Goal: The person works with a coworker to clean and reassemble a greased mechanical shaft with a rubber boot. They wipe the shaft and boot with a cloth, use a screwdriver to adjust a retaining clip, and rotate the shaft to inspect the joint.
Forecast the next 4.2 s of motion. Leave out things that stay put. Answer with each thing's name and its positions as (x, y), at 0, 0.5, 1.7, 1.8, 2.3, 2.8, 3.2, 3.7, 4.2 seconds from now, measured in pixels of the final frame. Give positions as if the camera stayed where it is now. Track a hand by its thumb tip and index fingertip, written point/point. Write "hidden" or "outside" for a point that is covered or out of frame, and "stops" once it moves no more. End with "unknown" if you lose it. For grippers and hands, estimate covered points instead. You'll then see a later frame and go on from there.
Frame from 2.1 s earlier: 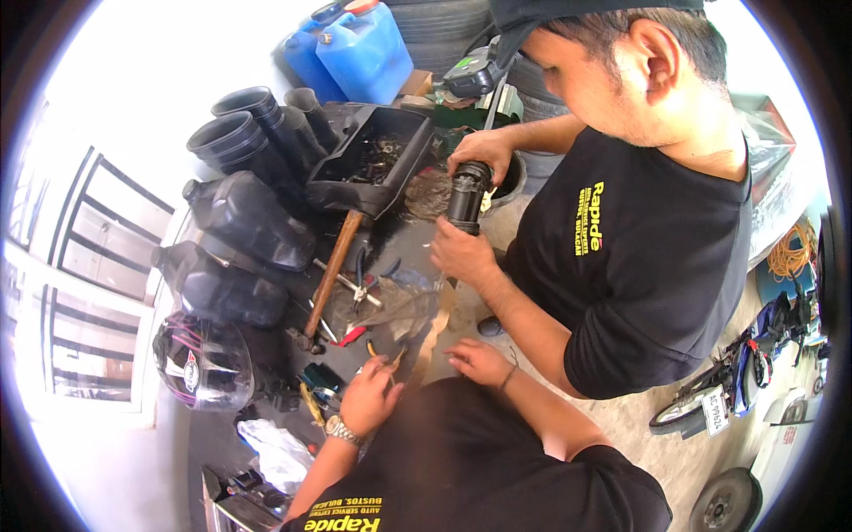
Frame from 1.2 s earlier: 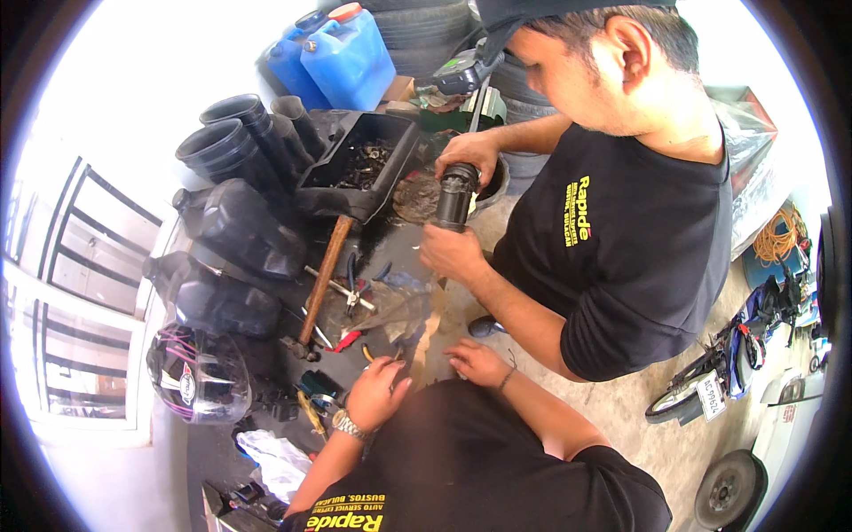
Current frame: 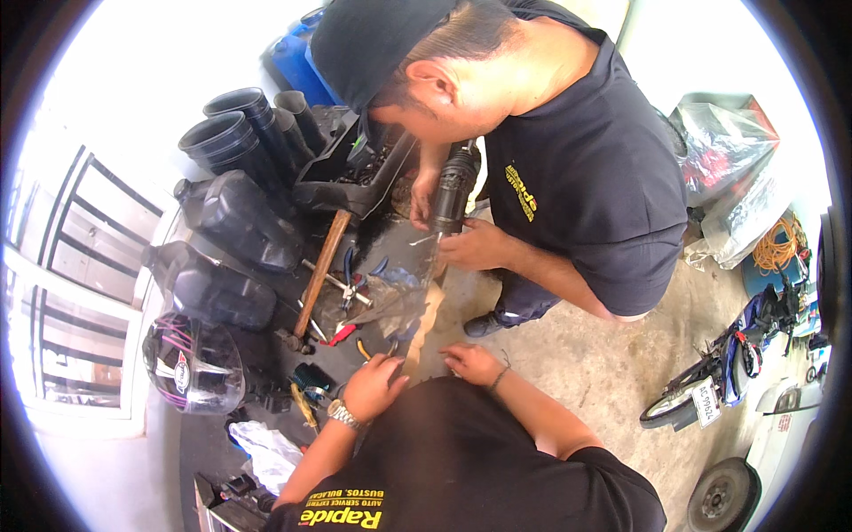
dark retaining ring: hidden hidden hidden hidden (422, 265) (412, 272) (398, 288) (410, 301) (433, 263)
left hand: (405, 380)/(401, 362) (408, 376)/(403, 358) (419, 368)/(410, 350) (422, 364)/(412, 346) (417, 291)/(407, 272) (398, 299)/(402, 286) (383, 318)/(388, 307) (390, 318)/(396, 307) (417, 269)/(421, 255)
right hand: (449, 361)/(442, 352) (460, 354)/(455, 346) (468, 345)/(463, 337) (470, 342)/(465, 334) (476, 312)/(473, 302) (428, 306)/(418, 294) (438, 377)/(426, 352) (440, 278)/(422, 264) (443, 276)/(440, 261)

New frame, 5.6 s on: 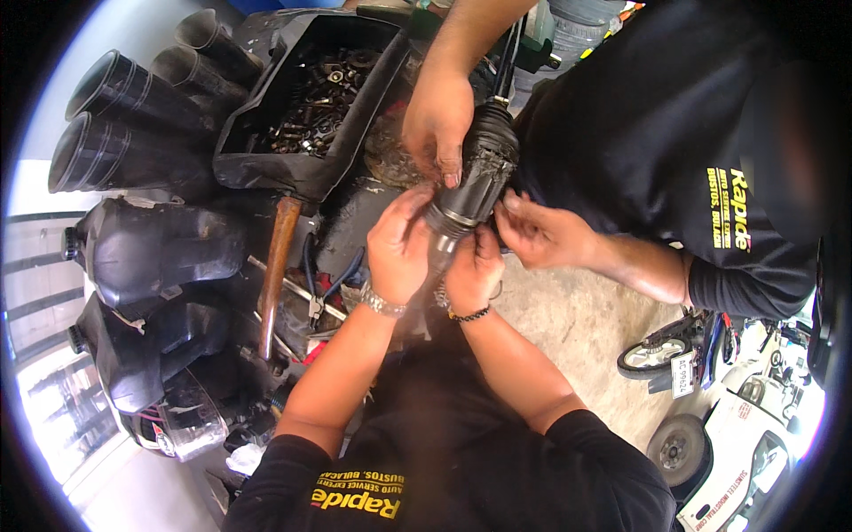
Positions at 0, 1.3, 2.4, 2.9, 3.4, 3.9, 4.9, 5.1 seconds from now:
drive shaft with rubber boot: (493, 133) (477, 148) (481, 134) (484, 136) (483, 134) (481, 128) (482, 133) (478, 126)
dark retaining ring: (450, 219) (475, 209) (472, 202) (469, 186) (478, 185) (476, 186) (482, 170) (483, 163)
left hand: (428, 215)/(427, 195) (446, 220)/(443, 196) (442, 222)/(440, 191) (434, 202)/(434, 181) (442, 193)/(446, 172) (444, 199)/(446, 172) (452, 181)/(449, 162) (450, 179)/(447, 157)
right hand: (467, 230)/(469, 219) (490, 226)/(503, 200) (489, 215)/(496, 196) (486, 210)/(498, 191) (489, 213)/(499, 188) (493, 205)/(499, 179) (501, 191)/(507, 174) (500, 180)/(505, 164)

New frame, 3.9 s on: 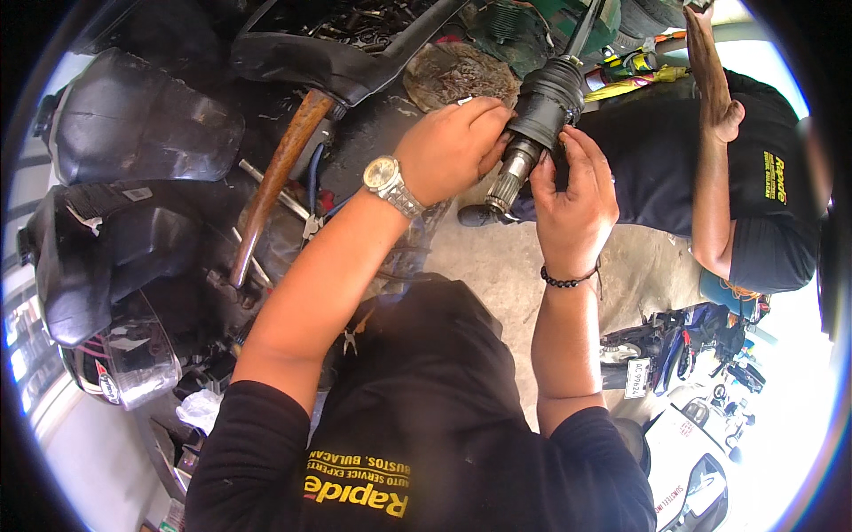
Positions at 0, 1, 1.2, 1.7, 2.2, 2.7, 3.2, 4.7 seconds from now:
drive shaft with rubber boot: (554, 82) (557, 87) (555, 80) (554, 82) (557, 94) (560, 109) (559, 107) (548, 90)
dark retaining ring: (532, 134) (543, 121) (545, 114) (540, 116) (537, 129) (537, 157) (535, 157) (532, 143)
left hand: (496, 137)/(509, 111) (517, 120)/(518, 102) (515, 118)/(520, 95) (506, 114)/(518, 93) (502, 124)/(508, 104) (501, 153)/(505, 142) (497, 149)/(504, 141) (503, 141)/(514, 148)
right hand: (549, 157)/(565, 134) (566, 145)/(575, 131) (569, 134)/(575, 121) (554, 143)/(569, 123) (549, 159)/(572, 133) (552, 182)/(570, 159) (551, 184)/(568, 158) (552, 165)/(566, 142)

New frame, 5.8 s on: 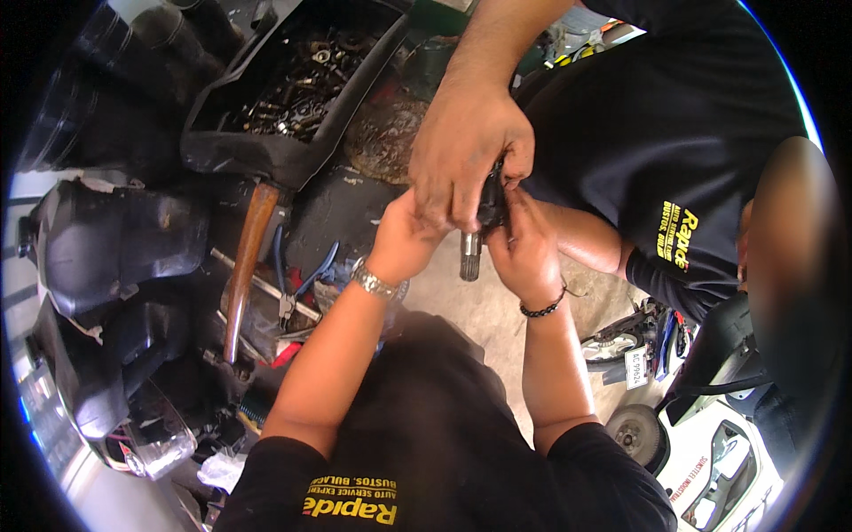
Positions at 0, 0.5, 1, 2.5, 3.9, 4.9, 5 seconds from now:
drive shaft with rubber boot: (493, 186) (492, 189) (492, 192) (487, 204) (487, 153) (482, 160) (484, 163)
dark retaining ring: (487, 221) (487, 218) (488, 220) (484, 229) (471, 242) (475, 248) (472, 252)
left hand: (452, 220)/(450, 198) (454, 227)/(454, 205) (465, 221)/(462, 207) (450, 222)/(444, 213) (432, 232)/(449, 223) (459, 231)/(449, 230) (462, 231)/(450, 228)
right hand: (501, 224)/(507, 185) (496, 227)/(504, 191) (499, 226)/(506, 191) (500, 228)/(503, 194) (491, 227)/(503, 204) (482, 238)/(505, 223) (475, 240)/(499, 228)

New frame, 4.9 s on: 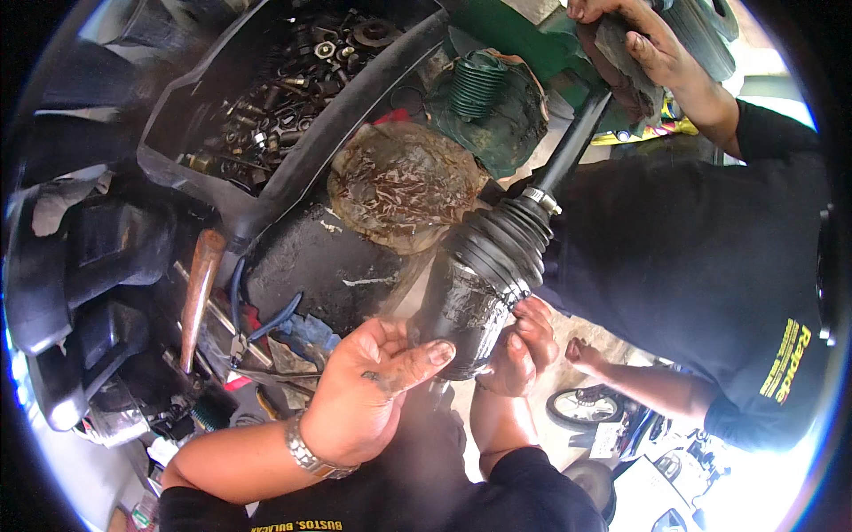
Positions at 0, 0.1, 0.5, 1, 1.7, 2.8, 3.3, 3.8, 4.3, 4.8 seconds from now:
drive shaft with rubber boot: (507, 239) (508, 244) (514, 239) (524, 230) (528, 217) (474, 231) (482, 186) (484, 200) (489, 208) (498, 210)
dark retaining ring: (455, 366) (451, 369) hidden hidden hidden hidden hidden hidden (443, 317) (433, 341)
yellow-handled screwdriver: hidden hidden hidden (222, 439) (222, 439) hidden (380, 398) (416, 348) (433, 361) (446, 387)
left hand: (434, 346)/(426, 335) (437, 348)/(428, 333) (475, 343)/(475, 332) (516, 295)/(483, 291) (524, 269)/(499, 271) (436, 249)/(441, 253) (428, 228)/(435, 237) (421, 252)/(428, 262) (418, 292)/(425, 296) (399, 334)/(420, 315)
right hand: (477, 344)/(511, 339) (471, 340)/(501, 341) (484, 333)/(502, 295) (358, 368)/(343, 354) (295, 404)/(269, 395) (214, 449)/(200, 438) (394, 417)/(389, 402) (414, 377)/(414, 354) (425, 391)/(418, 387) (434, 412)/(424, 407)

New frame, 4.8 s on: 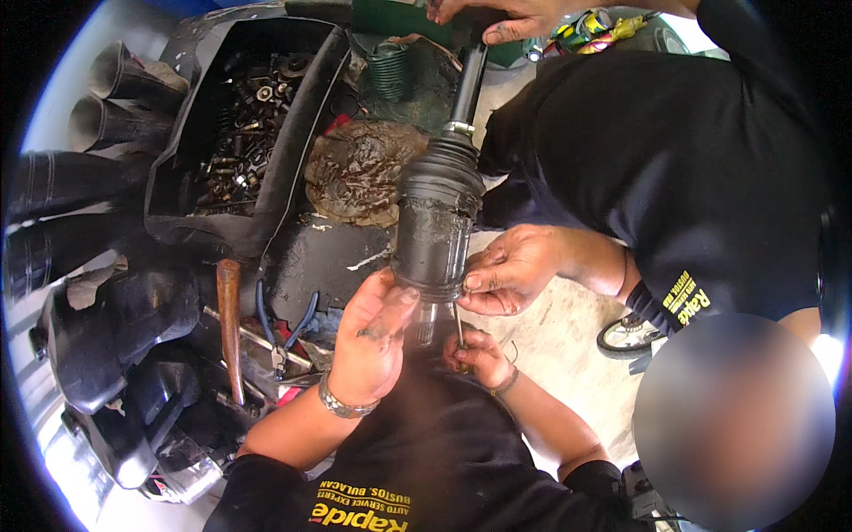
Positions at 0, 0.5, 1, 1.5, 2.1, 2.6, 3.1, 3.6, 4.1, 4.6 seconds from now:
drive shaft with rubber boot: (443, 176) (440, 180) (434, 179) (431, 183) (426, 185) (418, 181) (422, 186) stops
dark retaining ring: (429, 289) (429, 294) (428, 293) (431, 287) (424, 291) (412, 297) (420, 303) stops
yellow-handled screwdriver: (461, 332) (456, 336) (452, 326) (441, 323) (436, 327) (419, 321) (421, 309) (429, 304) (438, 299) (444, 317)
left hand: (402, 292)/(412, 273) (424, 297)/(422, 272) (414, 292)/(416, 269) (429, 294)/(417, 265) (427, 295)/(413, 268) (416, 303)/(410, 262) (390, 282)/(403, 272) (395, 281)/(403, 270) (402, 278)/(401, 275) (391, 282)/(399, 277)
right hand: (457, 356)/(447, 355) (456, 358)/(446, 357) (451, 341)/(447, 347) (432, 338)/(437, 356) (433, 340)/(439, 354) (413, 333)/(419, 343) (415, 305)/(419, 306) (416, 290)/(424, 288) (435, 293)/(444, 287) (437, 327)/(447, 326)

